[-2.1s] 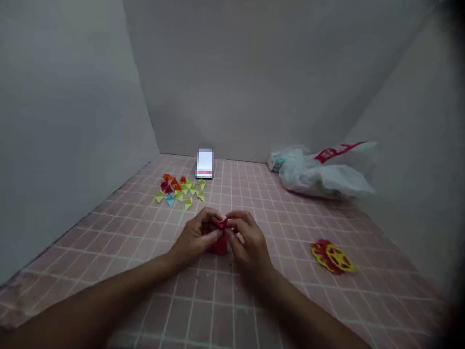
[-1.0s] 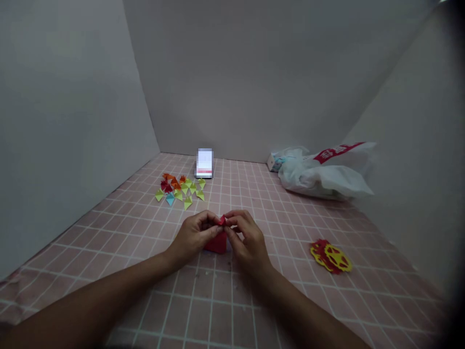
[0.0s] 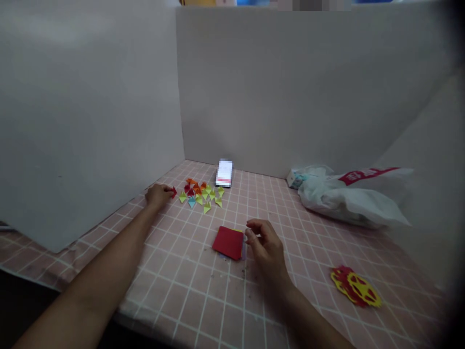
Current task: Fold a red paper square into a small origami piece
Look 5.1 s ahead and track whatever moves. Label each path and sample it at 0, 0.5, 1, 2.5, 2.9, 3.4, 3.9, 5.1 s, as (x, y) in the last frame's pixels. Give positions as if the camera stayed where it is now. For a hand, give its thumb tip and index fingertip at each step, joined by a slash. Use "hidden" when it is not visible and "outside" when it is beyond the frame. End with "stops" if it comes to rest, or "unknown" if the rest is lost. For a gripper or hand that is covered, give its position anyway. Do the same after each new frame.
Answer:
red paper square: (228, 241) (228, 241) (232, 242) (237, 233) (237, 233) (239, 232) (239, 232) (237, 236)
left hand: (173, 193)/(173, 192) (177, 189)/(174, 185) (225, 218)/(227, 218) (229, 231)/(224, 233) (229, 231)/(229, 233) (227, 226)/(219, 235) (228, 231)/(224, 227) (221, 228)/(226, 227)
right hand: (248, 229)/(246, 227) (236, 239)/(234, 230) (227, 256)/(225, 235) (237, 237)/(234, 232) (239, 234)/(236, 234) (241, 232)/(237, 232) (239, 235)/(238, 232) (244, 242)/(239, 243)

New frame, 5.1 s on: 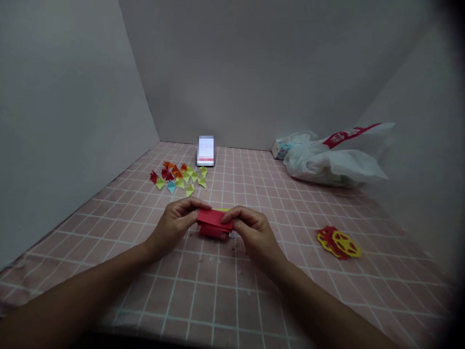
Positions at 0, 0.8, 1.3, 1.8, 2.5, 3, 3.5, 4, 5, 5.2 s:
left hand: (203, 211)/(209, 210) (209, 210)/(207, 209) (209, 211)/(205, 209) (212, 222)/(211, 212) (212, 215)/(211, 209) (213, 218)/(210, 225) (213, 217)/(210, 225) (214, 219)/(211, 225) (215, 222)/(208, 228) (216, 222)/(210, 227)
right hand: (230, 222)/(224, 224) (232, 227)/(223, 235) (226, 227)/(218, 216) (232, 208)/(223, 220) (217, 221)/(220, 229) (220, 220)/(220, 225) (221, 215)/(220, 225) (222, 218)/(222, 228) (218, 222)/(215, 232) (217, 226)/(220, 238)

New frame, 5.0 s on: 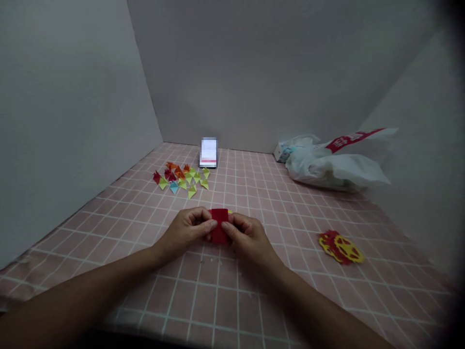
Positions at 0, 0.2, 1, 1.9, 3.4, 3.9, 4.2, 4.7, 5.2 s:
red paper square: (219, 222) (216, 221) (216, 222) (218, 223) (220, 224) (221, 212) (221, 215) (217, 218) (217, 219)
left hand: (217, 223)/(210, 229) (218, 224)/(212, 229) (214, 218)/(208, 228) (212, 216)/(208, 228) (215, 217)/(204, 227) (214, 207)/(203, 218) (216, 211)/(205, 220) (216, 210)/(210, 221) (215, 211)/(211, 222)
right hand: (220, 224)/(217, 233) (219, 227)/(222, 239) (223, 225)/(225, 232) (225, 221)/(225, 228) (231, 215)/(235, 225) (231, 213)/(236, 221) (229, 212)/(233, 221) (222, 222)/(226, 227) (220, 226)/(221, 229)

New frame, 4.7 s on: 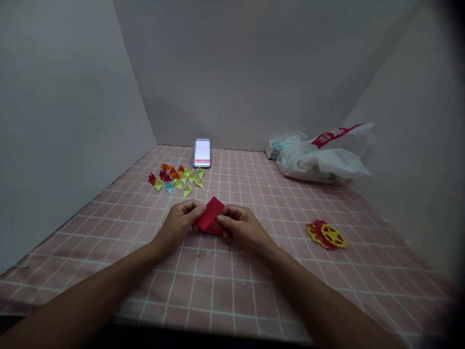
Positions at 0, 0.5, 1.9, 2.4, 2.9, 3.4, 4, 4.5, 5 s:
red paper square: (211, 213) (211, 214) (218, 224) (218, 226) (217, 226) (218, 223) (215, 219) stops
left hand: (209, 206)/(205, 217) (209, 207)/(206, 217) (216, 217)/(209, 227) (216, 219)/(208, 228) (215, 218)/(207, 227) (215, 215)/(210, 223) (213, 215)/(207, 221) (214, 217)/(206, 226) (214, 218)/(204, 226)
right hand: (216, 217)/(220, 221) (214, 221)/(216, 224) (211, 219)/(209, 222) (210, 223)/(207, 225) (210, 222)/(207, 225) (211, 217)/(211, 220) (214, 217)/(214, 219) stops

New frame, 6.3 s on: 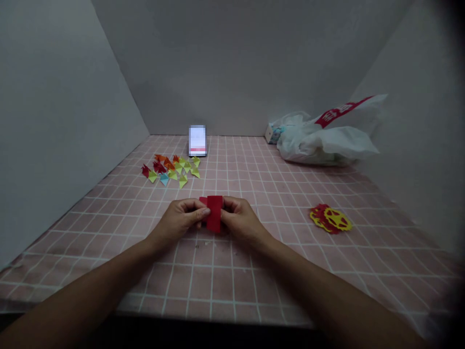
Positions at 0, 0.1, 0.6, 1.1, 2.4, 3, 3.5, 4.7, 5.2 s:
red paper square: (214, 213) (214, 213) (208, 207) (208, 207) (209, 211) (210, 204) (209, 215) (206, 215) (204, 215)
left hand: (212, 210)/(205, 220) (212, 210)/(204, 220) (207, 206)/(199, 213) (206, 206)/(198, 213) (204, 200)/(202, 212) (212, 208)/(210, 211) (210, 210)/(208, 214) (204, 208)/(206, 206) (204, 204)/(206, 203)
right hand: (209, 212)/(204, 210) (210, 212)/(205, 211) (213, 201)/(211, 211) (213, 203)/(212, 212) (210, 211)/(213, 220) (209, 207)/(212, 213) (211, 204)/(217, 206) (219, 209)/(216, 208) (218, 210)/(216, 211)

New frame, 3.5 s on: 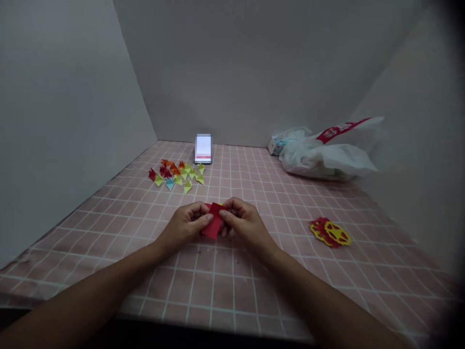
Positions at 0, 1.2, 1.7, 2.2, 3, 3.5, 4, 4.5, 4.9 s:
left hand: (215, 216)/(212, 220) (209, 215)/(211, 212) (210, 210)/(211, 210) (213, 210)/(208, 217) (213, 213)/(208, 219) (206, 203)/(209, 210) (212, 214)/(213, 214) stops
right hand: (216, 211)/(221, 213) (223, 216)/(221, 215) (222, 217)/(220, 218) (220, 218)/(220, 217) (218, 212)/(224, 221) (219, 209)/(225, 219) (225, 201)/(221, 217) (214, 218)/(217, 214) (218, 219)/(216, 214)

